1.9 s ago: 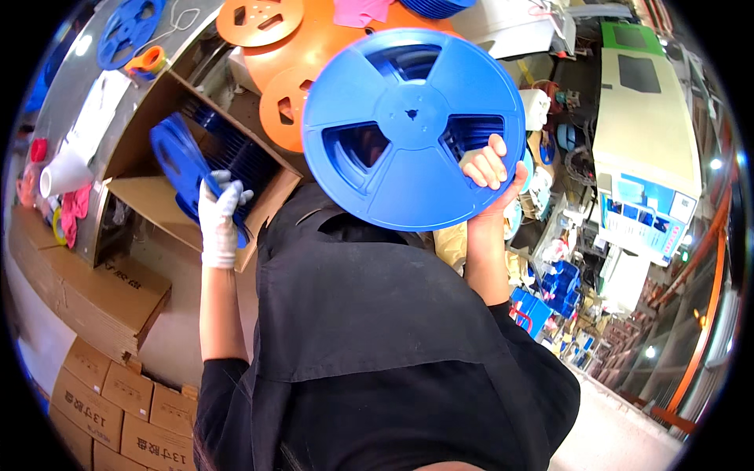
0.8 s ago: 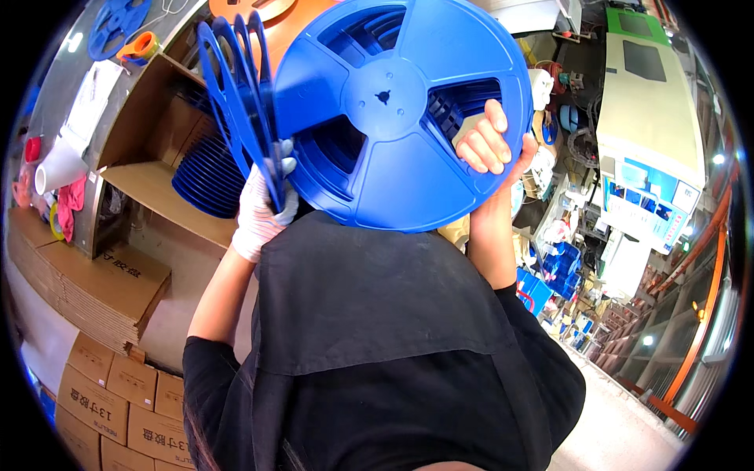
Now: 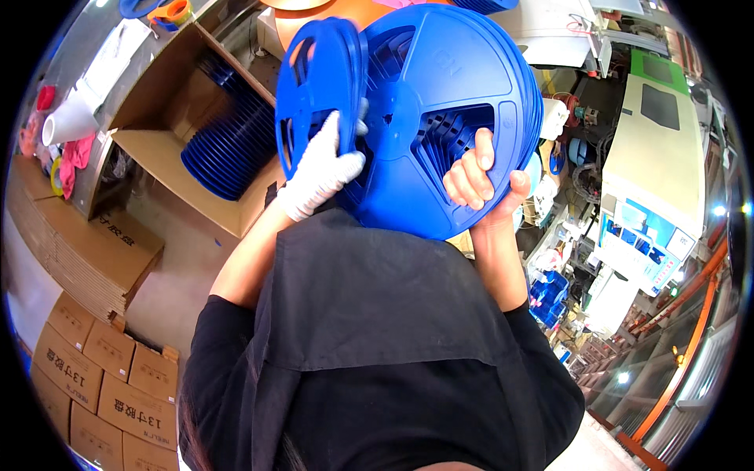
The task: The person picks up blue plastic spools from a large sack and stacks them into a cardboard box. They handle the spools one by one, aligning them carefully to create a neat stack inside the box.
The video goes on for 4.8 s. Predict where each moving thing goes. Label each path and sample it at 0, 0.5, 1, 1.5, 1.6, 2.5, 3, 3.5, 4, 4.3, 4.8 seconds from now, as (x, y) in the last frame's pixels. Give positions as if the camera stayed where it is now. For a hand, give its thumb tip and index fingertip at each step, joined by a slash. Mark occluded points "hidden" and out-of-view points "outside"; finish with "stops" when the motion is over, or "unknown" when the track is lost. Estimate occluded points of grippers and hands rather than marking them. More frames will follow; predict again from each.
large stack of blue plastic spools: (410, 121) (411, 106) (418, 114) (421, 133) (418, 139) (427, 149) (435, 147) (435, 143) (434, 143) (433, 143) (435, 149)
small bunch of blue plastic spools: (318, 100) (275, 85) (316, 86) (235, 113) (235, 116) (199, 119) (205, 89) (204, 104) (216, 107) (199, 103) (218, 104)
left hand: (365, 158)/(361, 110) (306, 156)/(304, 127) (301, 172)/(306, 147) (178, 209)/(174, 187) (177, 214)/(174, 191) (191, 116)/(195, 111) (200, 93)/(199, 85) (201, 107)/(195, 102) (211, 103)/(208, 100) (195, 103)/(190, 98) (215, 99)/(212, 97)
right hand: (521, 175)/(491, 163) (542, 135)/(513, 124) (499, 69)/(453, 57) (478, 121)/(458, 114) (479, 127)/(460, 119) (479, 154)/(462, 143) (484, 162)/(469, 152) (481, 161)/(467, 151) (481, 166)/(466, 156) (480, 166)/(464, 155) (483, 174)/(467, 163)

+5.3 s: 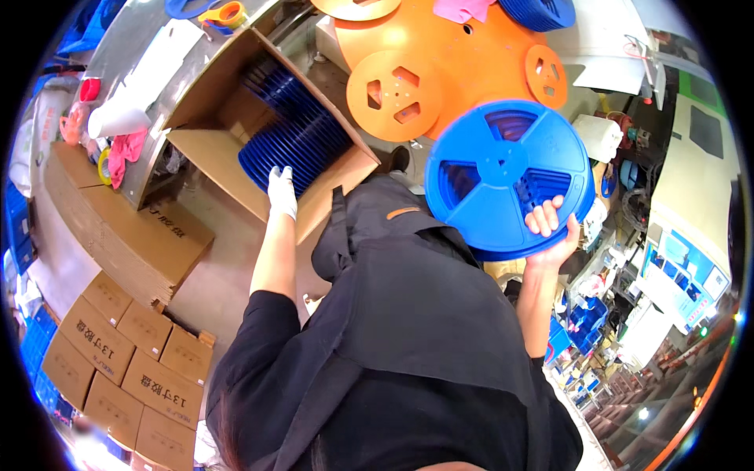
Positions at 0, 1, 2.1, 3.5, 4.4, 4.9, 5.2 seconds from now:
large stack of blue plastic spools: (507, 173) (533, 165) (534, 177) (505, 153) (504, 171) (519, 145) (525, 135)
small bunch of blue plastic spools: hidden (514, 143) (425, 95) (395, 94) (372, 102) (313, 123) (269, 140)
left hand: (287, 165)/(276, 165) (402, 190)/(425, 177) (343, 190)/(344, 162) (397, 204)/(421, 188) (282, 189)/(282, 157) (288, 164)/(296, 135) (314, 178)/(305, 161)
right hand: (574, 214)/(559, 202) (617, 221)/(596, 194) (584, 197)/(570, 185) (621, 173)/(596, 162) (552, 172)/(538, 165) (608, 198)/(583, 176) (620, 219)/(601, 200)

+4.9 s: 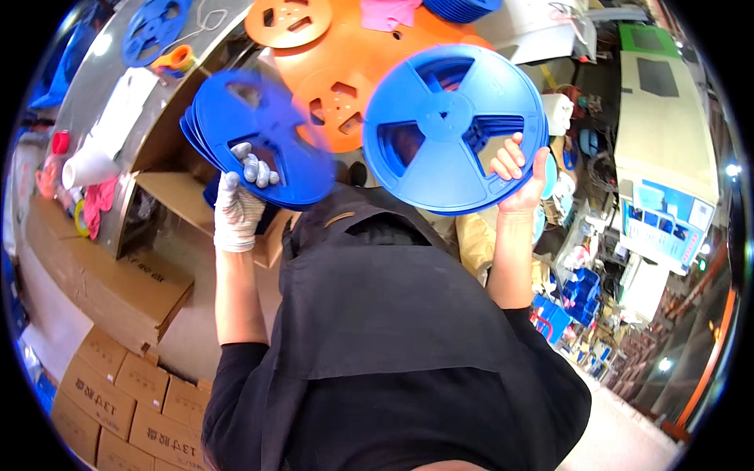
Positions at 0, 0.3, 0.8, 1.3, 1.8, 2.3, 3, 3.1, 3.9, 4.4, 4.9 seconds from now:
large stack of blue plastic spools: (450, 124) (452, 111) (416, 109) (456, 128) (447, 162) (435, 157) (434, 157) (436, 156) (440, 156) stops
small bunch of blue plastic spools: (259, 135) (225, 160) (262, 98) (337, 120) (296, 126) (257, 156) (222, 174) (219, 162) (219, 152) (226, 156) (220, 157)
left hand: (241, 173)/(246, 148) (269, 189)/(259, 175) (328, 192)/(327, 163) (304, 192)/(308, 168) (233, 212)/(235, 187) (236, 205)/(237, 179) (219, 175)/(218, 167) (218, 165)/(216, 156) stops
right hand: (549, 150)/(519, 136) (566, 165)/(541, 152) (554, 123)/(521, 116) (504, 96)/(467, 97) (508, 140)/(480, 140) (495, 135)/(468, 136) (489, 139)/(465, 140) (491, 141)/(466, 142) (494, 147)/(470, 148) stops

